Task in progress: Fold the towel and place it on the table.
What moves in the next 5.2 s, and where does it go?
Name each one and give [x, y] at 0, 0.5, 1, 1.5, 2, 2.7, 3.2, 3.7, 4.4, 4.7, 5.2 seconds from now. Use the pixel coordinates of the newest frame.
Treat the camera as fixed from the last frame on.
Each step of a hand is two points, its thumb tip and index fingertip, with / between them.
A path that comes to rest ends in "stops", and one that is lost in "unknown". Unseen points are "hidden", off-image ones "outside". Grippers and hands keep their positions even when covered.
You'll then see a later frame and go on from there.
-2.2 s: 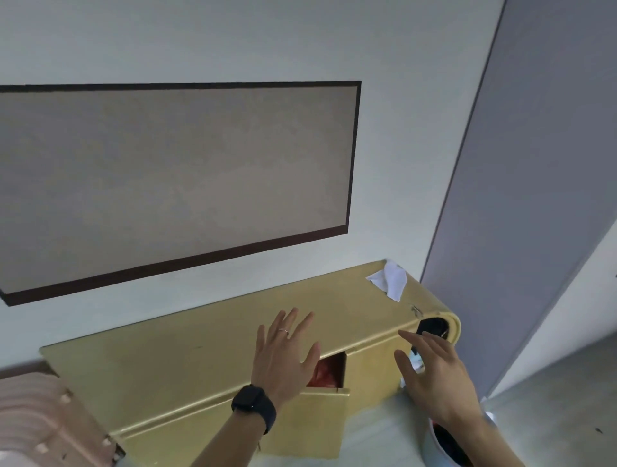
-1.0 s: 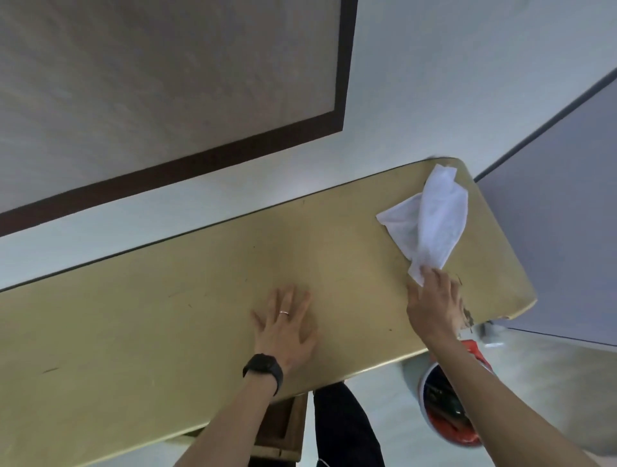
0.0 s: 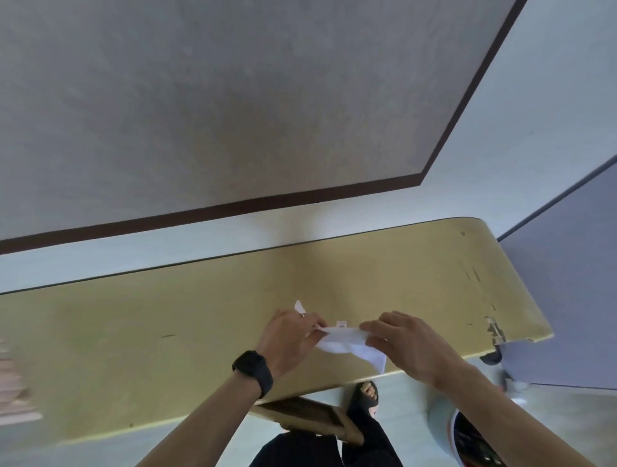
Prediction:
white towel: [347, 342] [292, 342] [280, 269] [281, 311] [288, 356] [291, 347] [292, 346] [284, 346] [286, 328] [286, 349] [283, 326]
left hand: [322, 324]/[324, 318] [236, 325]/[238, 323] [212, 256]/[217, 256] [236, 352]/[238, 356] [242, 366]/[242, 366] [243, 327]/[244, 327] [243, 329]/[243, 330] [239, 335]/[239, 339] [273, 396]/[271, 375] [255, 399]/[273, 393] [267, 325]/[264, 327]
right hand: [369, 338]/[361, 331] [344, 332]/[338, 323] [347, 255]/[337, 248] [346, 338]/[340, 335] [335, 354]/[333, 355] [329, 313]/[328, 313] [328, 312]/[330, 313] [305, 333]/[315, 323] [307, 399]/[305, 362] [315, 390]/[310, 383] [296, 317]/[301, 327]

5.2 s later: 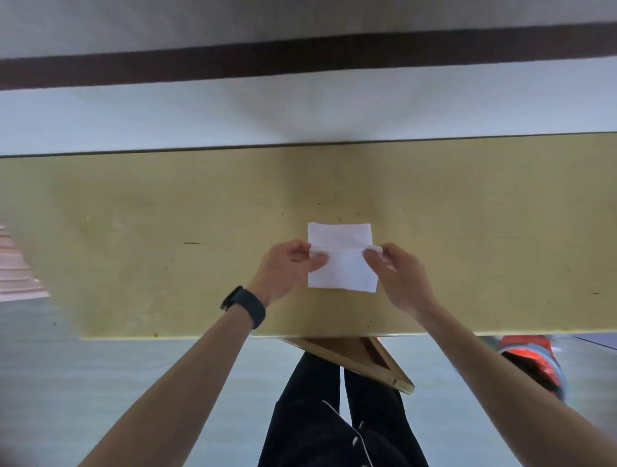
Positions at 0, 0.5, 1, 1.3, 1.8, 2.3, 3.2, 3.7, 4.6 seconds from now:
left hand: [325, 256]/[318, 257] [318, 225]/[315, 231] [320, 223]/[312, 232] [329, 250]/[316, 229] [335, 255]/[325, 223] [328, 240]/[314, 244] unknown
right hand: [367, 252]/[372, 266] [370, 225]/[368, 238] [364, 229]/[373, 230] [375, 237]/[391, 226] [361, 246]/[381, 217] [363, 241]/[367, 239] unknown

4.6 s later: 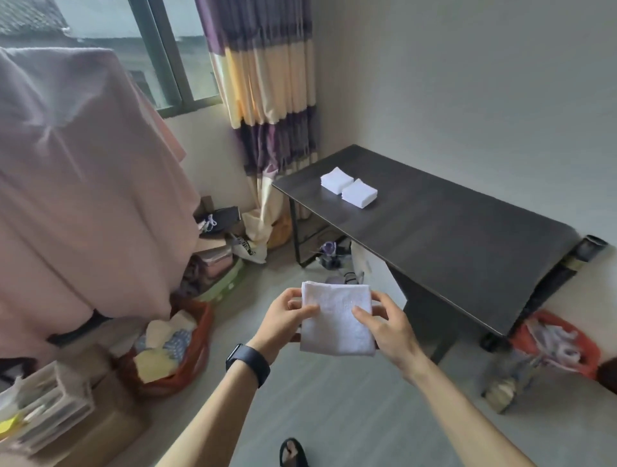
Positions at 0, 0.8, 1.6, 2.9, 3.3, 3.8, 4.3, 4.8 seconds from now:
white towel: [336, 319] [322, 192] [338, 182] [336, 187] [336, 187] [336, 187] [337, 185] [338, 182]
left hand: [318, 307]/[315, 297] [313, 180]/[312, 179] [335, 163]/[335, 168] [334, 176]/[338, 170] [334, 177]/[338, 171] [333, 172]/[330, 168] [334, 177]/[335, 172] [332, 180]/[334, 167]
right hand: [355, 306]/[357, 298] [330, 180]/[332, 176] [350, 170]/[349, 173] [339, 176]/[350, 178] [339, 176]/[349, 179] [358, 190]/[372, 196] [358, 193]/[363, 197] [348, 193]/[364, 187]

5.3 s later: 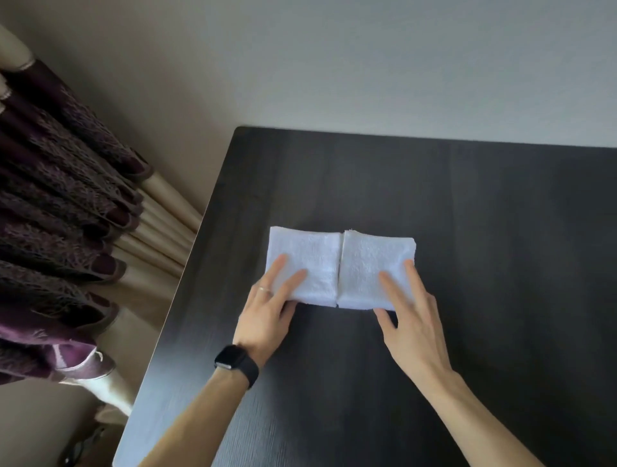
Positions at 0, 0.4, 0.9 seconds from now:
white towel: [376, 269] [344, 171] [337, 134]
white towel: [304, 265] [288, 172] [289, 136]
stack of folded white towels: [304, 272] [286, 178] [285, 143]
stack of folded white towels: [375, 276] [342, 182] [335, 146]
left hand: [291, 303]/[302, 270] [274, 199]/[284, 171] [273, 159]/[283, 132]
right hand: [379, 315]/[382, 276] [345, 203]/[352, 175] [339, 164]/[344, 136]

